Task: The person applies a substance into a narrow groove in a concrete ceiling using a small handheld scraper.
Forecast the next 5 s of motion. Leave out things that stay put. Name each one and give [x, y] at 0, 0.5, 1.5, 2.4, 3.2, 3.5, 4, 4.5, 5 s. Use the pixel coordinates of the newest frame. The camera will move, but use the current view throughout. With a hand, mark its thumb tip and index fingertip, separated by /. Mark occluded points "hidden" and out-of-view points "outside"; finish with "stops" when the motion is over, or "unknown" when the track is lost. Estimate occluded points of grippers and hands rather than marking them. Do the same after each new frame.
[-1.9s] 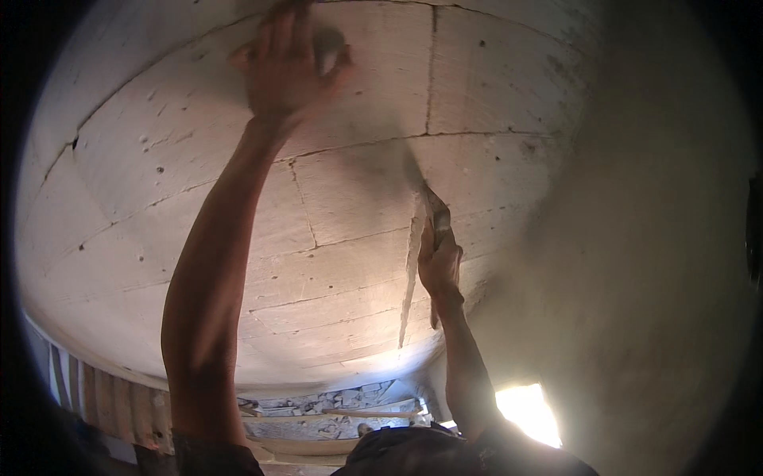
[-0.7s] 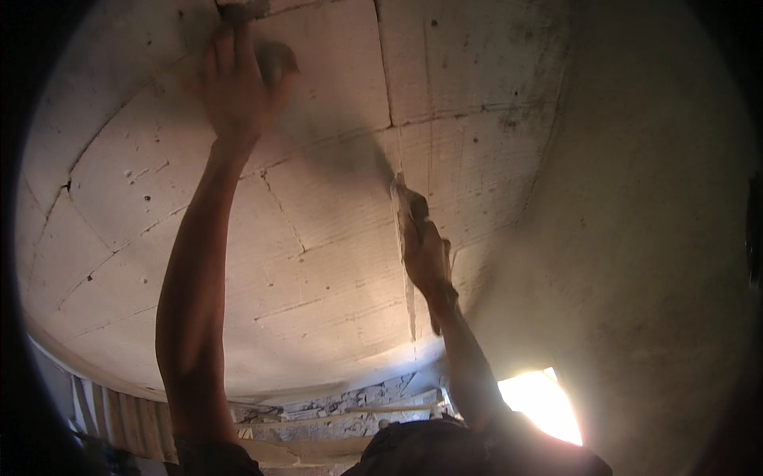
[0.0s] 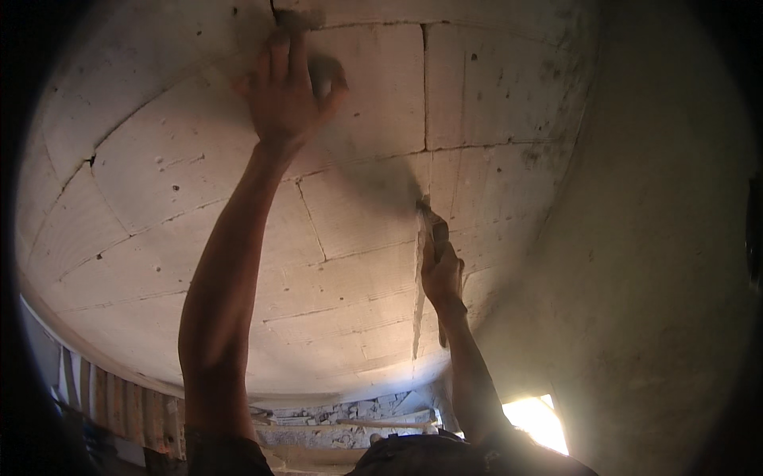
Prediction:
small hatchet with wooden handle: [438, 233] [443, 245] [447, 233] [452, 225] [448, 225] [449, 219] [448, 220] [463, 226] [492, 248]
right hand: [431, 249]/[435, 254] [428, 253]/[435, 259] [436, 245]/[441, 244] [443, 240]/[446, 242] [442, 236]/[443, 241] [440, 231]/[445, 236] [440, 236]/[446, 236] [450, 238]/[450, 237] [456, 246]/[452, 241]

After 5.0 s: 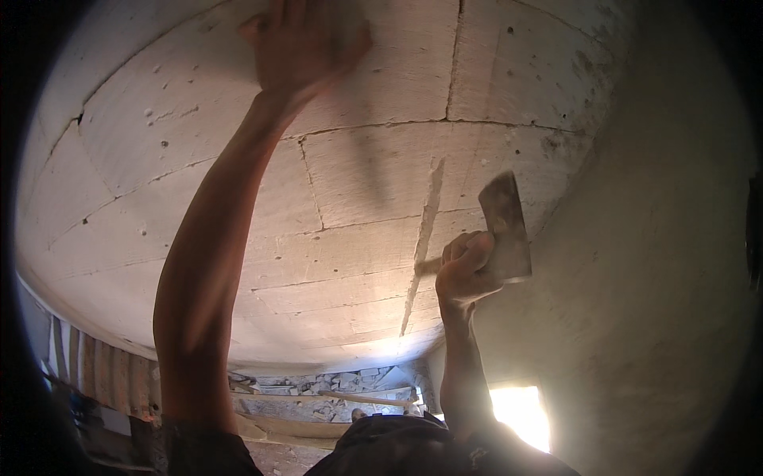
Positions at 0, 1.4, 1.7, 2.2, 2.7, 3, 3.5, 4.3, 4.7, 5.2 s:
small hatchet with wooden handle: [503, 232] [451, 199] [464, 203] [448, 197] [448, 201] [449, 196] [462, 208] [460, 200] [454, 200] [459, 196]
left hand: [354, 30]/outside [355, 27]/outside [358, 29]/outside [356, 23]/outside [363, 33]/outside [363, 31]/outside [375, 33]/outside [353, 34]/outside stops
right hand: [465, 225]/[461, 220] [443, 206]/[440, 222] [441, 211]/[443, 213] [436, 209]/[440, 207] [438, 223]/[446, 216] [444, 209]/[447, 202] [443, 212]/[453, 196] [454, 211]/[447, 218] [449, 206]/[454, 199] [449, 207]/[454, 201]

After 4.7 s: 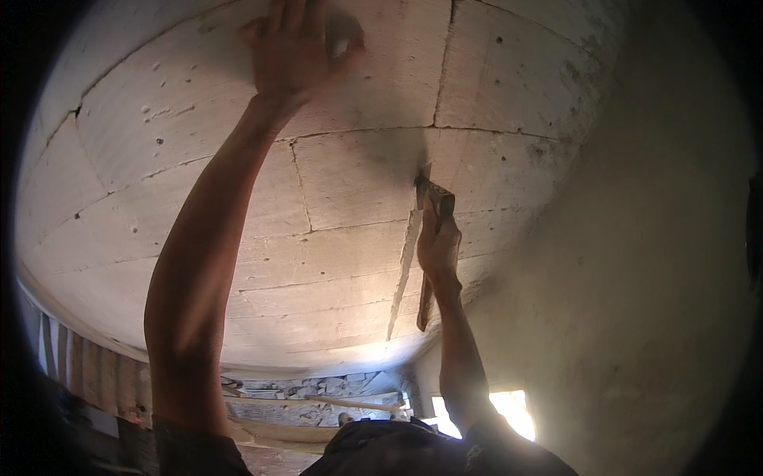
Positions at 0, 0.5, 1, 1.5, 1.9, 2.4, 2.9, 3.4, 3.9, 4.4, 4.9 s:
small hatchet with wooden handle: [441, 205] [446, 200] [486, 207] [445, 198] [438, 205] [438, 203] [471, 216] [436, 202] [446, 227] [457, 223] [454, 185]
left hand: [343, 39]/outside [346, 36]/outside [350, 34]/outside [355, 32]/outside [354, 37]/outside [349, 39]/outside [344, 36]/outside [357, 38]/outside [361, 42]/outside [355, 43]/outside [364, 44]/outside
right hand: [436, 210]/[441, 203] [436, 211]/[441, 206] [458, 216]/[455, 208] [441, 210]/[445, 206] [432, 211]/[431, 205] [432, 212]/[435, 206] [448, 217]/[441, 223] [430, 206]/[434, 197] [439, 233]/[443, 227] [450, 240]/[459, 226] [448, 198]/[454, 190]

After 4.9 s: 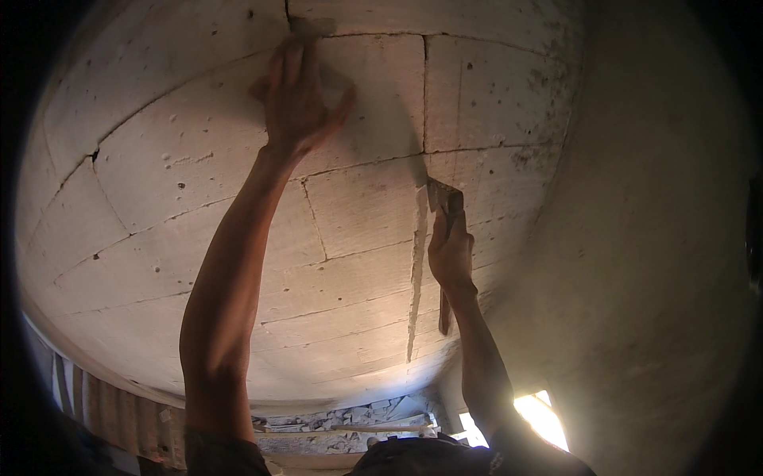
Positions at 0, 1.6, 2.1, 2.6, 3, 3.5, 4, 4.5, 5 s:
small hatchet with wooden handle: [448, 202] [458, 211] [481, 195] [442, 200] [445, 202] [473, 206] [483, 220] [444, 207] [471, 214]
right hand: [445, 215]/[449, 207] [439, 222]/[446, 213] [454, 200]/[457, 201] [438, 214]/[440, 206] [442, 215]/[445, 213] [453, 225]/[449, 224] [451, 221]/[444, 237] [441, 216]/[440, 219] [453, 225]/[449, 230]

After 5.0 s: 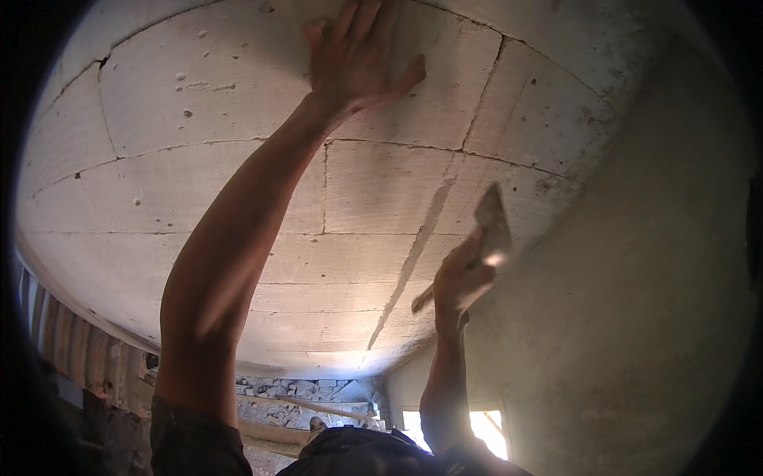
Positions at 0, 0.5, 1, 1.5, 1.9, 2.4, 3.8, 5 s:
small hatchet with wooden handle: [492, 227] [474, 228] [461, 214] [462, 218] [460, 214] [471, 214] [450, 214] [464, 222]
left hand: [417, 55]/outside [420, 59]/outside [421, 59]/outside [419, 59]/outside [419, 60]/outside [409, 57]/outside [411, 52]/outside [416, 58]/[394, 4]
right hand: [472, 234]/[464, 237] [448, 232]/[456, 219] [450, 221]/[451, 226] [467, 227]/[460, 224] [456, 224]/[455, 225] [465, 222]/[462, 218] [446, 219]/[446, 218] [450, 225]/[459, 207]

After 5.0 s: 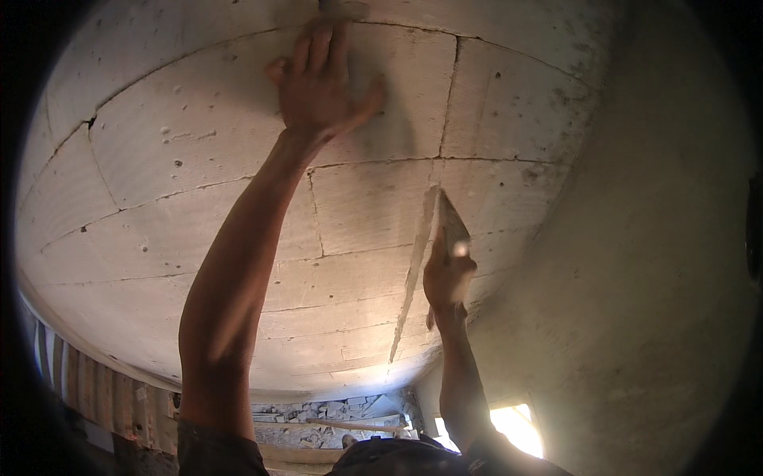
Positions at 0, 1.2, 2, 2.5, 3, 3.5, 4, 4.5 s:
small hatchet with wooden handle: [453, 226] [452, 215] [453, 216] [472, 222] [482, 230] [452, 210] [468, 217] [482, 223]
right hand: [439, 231]/[446, 212] [443, 226]/[446, 222] [447, 224]/[454, 213] [443, 221]/[450, 225] [450, 230]/[458, 221] [442, 220]/[447, 207] [450, 227]/[458, 205] [454, 222]/[456, 218]

